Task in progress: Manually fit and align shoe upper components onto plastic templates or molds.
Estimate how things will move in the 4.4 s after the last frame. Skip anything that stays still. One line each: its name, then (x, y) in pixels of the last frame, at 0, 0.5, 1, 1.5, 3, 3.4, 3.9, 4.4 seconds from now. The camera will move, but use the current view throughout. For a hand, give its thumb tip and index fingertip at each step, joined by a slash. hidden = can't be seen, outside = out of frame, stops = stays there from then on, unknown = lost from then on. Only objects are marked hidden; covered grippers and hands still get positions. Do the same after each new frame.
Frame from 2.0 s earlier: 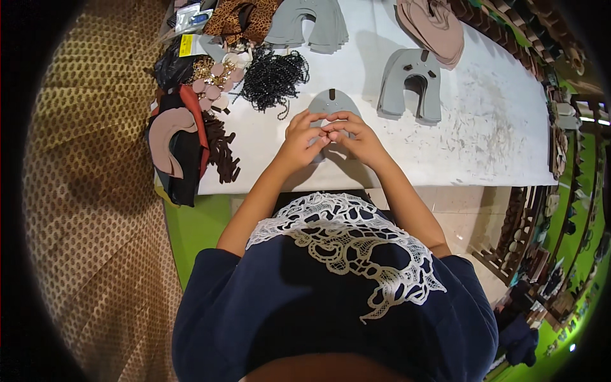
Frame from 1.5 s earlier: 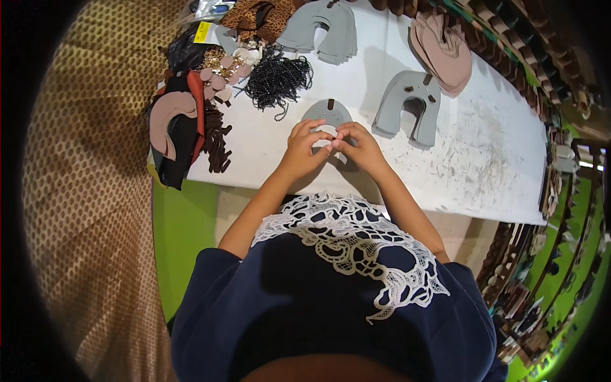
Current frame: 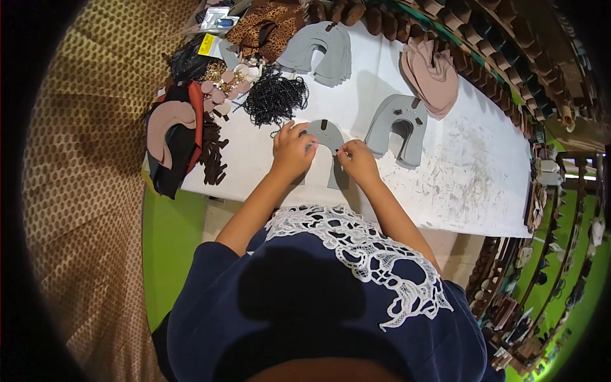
grey U-shaped shoe upper: (324, 135) (323, 134) (327, 135) (332, 138) (333, 136) (334, 137) (335, 141) (329, 142)
small dark brown strip: (338, 152) (331, 141) stops
left hand: (314, 149)/(314, 143) (318, 141)/(314, 118) (319, 139)/(318, 126) (323, 139)/(321, 130) (325, 142)/(317, 133) (328, 142)/(323, 133) (339, 119)/(333, 118) (322, 136)/(328, 133)
right hand: (338, 153)/(341, 153) (333, 142)/(337, 141) (332, 147)/(334, 141) (327, 153)/(331, 141) (335, 159)/(340, 148) stops

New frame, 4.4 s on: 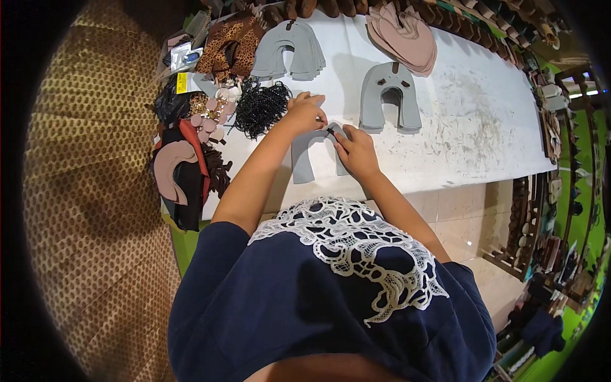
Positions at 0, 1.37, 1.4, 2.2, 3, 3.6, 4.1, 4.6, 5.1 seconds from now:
left hand: (320, 129)/(324, 125) (332, 128)/(319, 125) (330, 129)/(318, 126) (323, 129)/(318, 116) (322, 149)/(320, 127) (273, 171)/(271, 160) (225, 183)/(221, 177) (230, 185)/(226, 178) (245, 168)/(243, 165)
right hand: (337, 145)/(337, 133) (335, 147)/(334, 132) (335, 147)/(333, 132) (335, 146)/(334, 131) (337, 146)/(336, 135) (300, 152)/(305, 150) (240, 169)/(228, 167) (246, 162)/(242, 156) (250, 175)/(252, 167)

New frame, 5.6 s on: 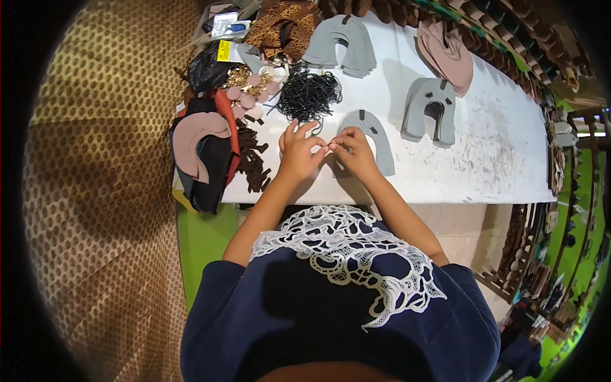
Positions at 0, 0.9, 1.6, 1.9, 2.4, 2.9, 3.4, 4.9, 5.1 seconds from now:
small dark brown strip: (327, 146) (347, 131) (348, 131) (349, 129) (352, 128) (350, 131) (339, 136) (346, 131) (350, 128)
left hand: (325, 150)/(323, 147) (342, 132)/(339, 132) (343, 142)/(346, 135) (348, 147)/(347, 132) (350, 147)/(351, 129) (353, 155)/(350, 133) (352, 157)/(346, 137) (350, 154)/(345, 133) (351, 154)/(347, 131)
right hand: (332, 148)/(332, 143) (372, 143)/(371, 136) (356, 134)/(357, 119) (352, 135)/(354, 124) (350, 132)/(356, 126) (348, 114)/(358, 125) (356, 131)/(353, 128) (344, 128)/(358, 127) (351, 126)/(363, 116)

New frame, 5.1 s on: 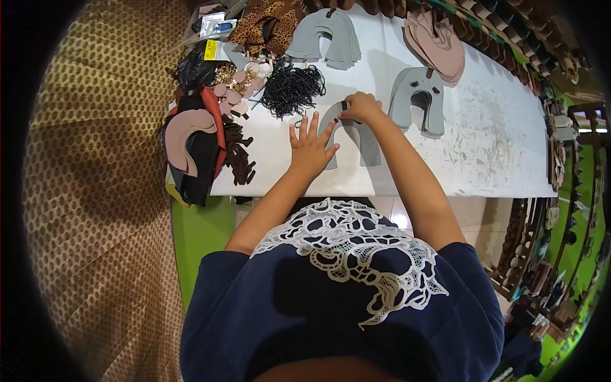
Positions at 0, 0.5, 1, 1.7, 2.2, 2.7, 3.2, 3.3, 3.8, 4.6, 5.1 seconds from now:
left hand: (336, 146)/(332, 124) (335, 146)/(330, 122) (334, 147)/(331, 123) (334, 144)/(332, 123) (332, 127)/(330, 124) (333, 125)/(331, 121) (332, 126)/(331, 124) (332, 126)/(331, 123) (341, 138)/(335, 121) (341, 149)/(333, 126) (324, 128)/(322, 116)
right hand: (337, 118)/(349, 108) (360, 135)/(360, 126) stops

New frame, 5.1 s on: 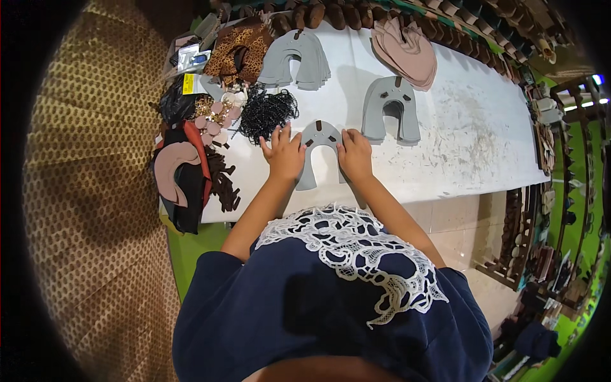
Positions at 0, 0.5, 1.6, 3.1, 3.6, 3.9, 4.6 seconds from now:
grey U-shaped shoe upper: (319, 136) (319, 136) (356, 138) (396, 91) stops
grey U-shaped shoe upper: (296, 45) (296, 45) (296, 45) (296, 45) (294, 45) (295, 45) (315, 130)
left hand: (303, 148)/(300, 136) (310, 159)/(309, 149) (328, 143)/(321, 142) (268, 82)/(270, 72) (267, 78)/(266, 75) (284, 85)/(281, 82) (321, 156)/(309, 133)
right hand: (339, 145)/(343, 131) (336, 147)/(338, 131) (375, 145)/(380, 144) (333, 91)/(330, 84) (316, 84)/(314, 79) (335, 91)/(335, 86) (321, 158)/(321, 134)

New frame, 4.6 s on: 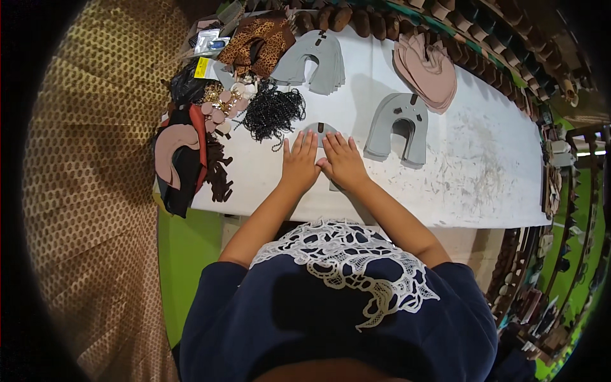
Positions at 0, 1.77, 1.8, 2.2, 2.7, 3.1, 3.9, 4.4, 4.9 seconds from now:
small dark brown strip: hidden (241, 156) (243, 156) (296, 158) (328, 162) (325, 163) (333, 147) stops
left hand: (322, 162)/(314, 137) (233, 162)/(232, 155) (236, 161)/(236, 155) (290, 162)/(289, 159) (324, 164)/(320, 160) (322, 165)/(319, 165) (315, 146)/(308, 125) (318, 140)/(312, 131) (324, 144)/(315, 140)
right hand: (322, 165)/(326, 141) (249, 161)/(247, 154) (252, 161)/(250, 155) (303, 165)/(302, 160) (332, 169)/(332, 164) (333, 170)/(332, 163) (336, 149)/(338, 146) (331, 157)/(333, 148) (325, 161)/(330, 146)

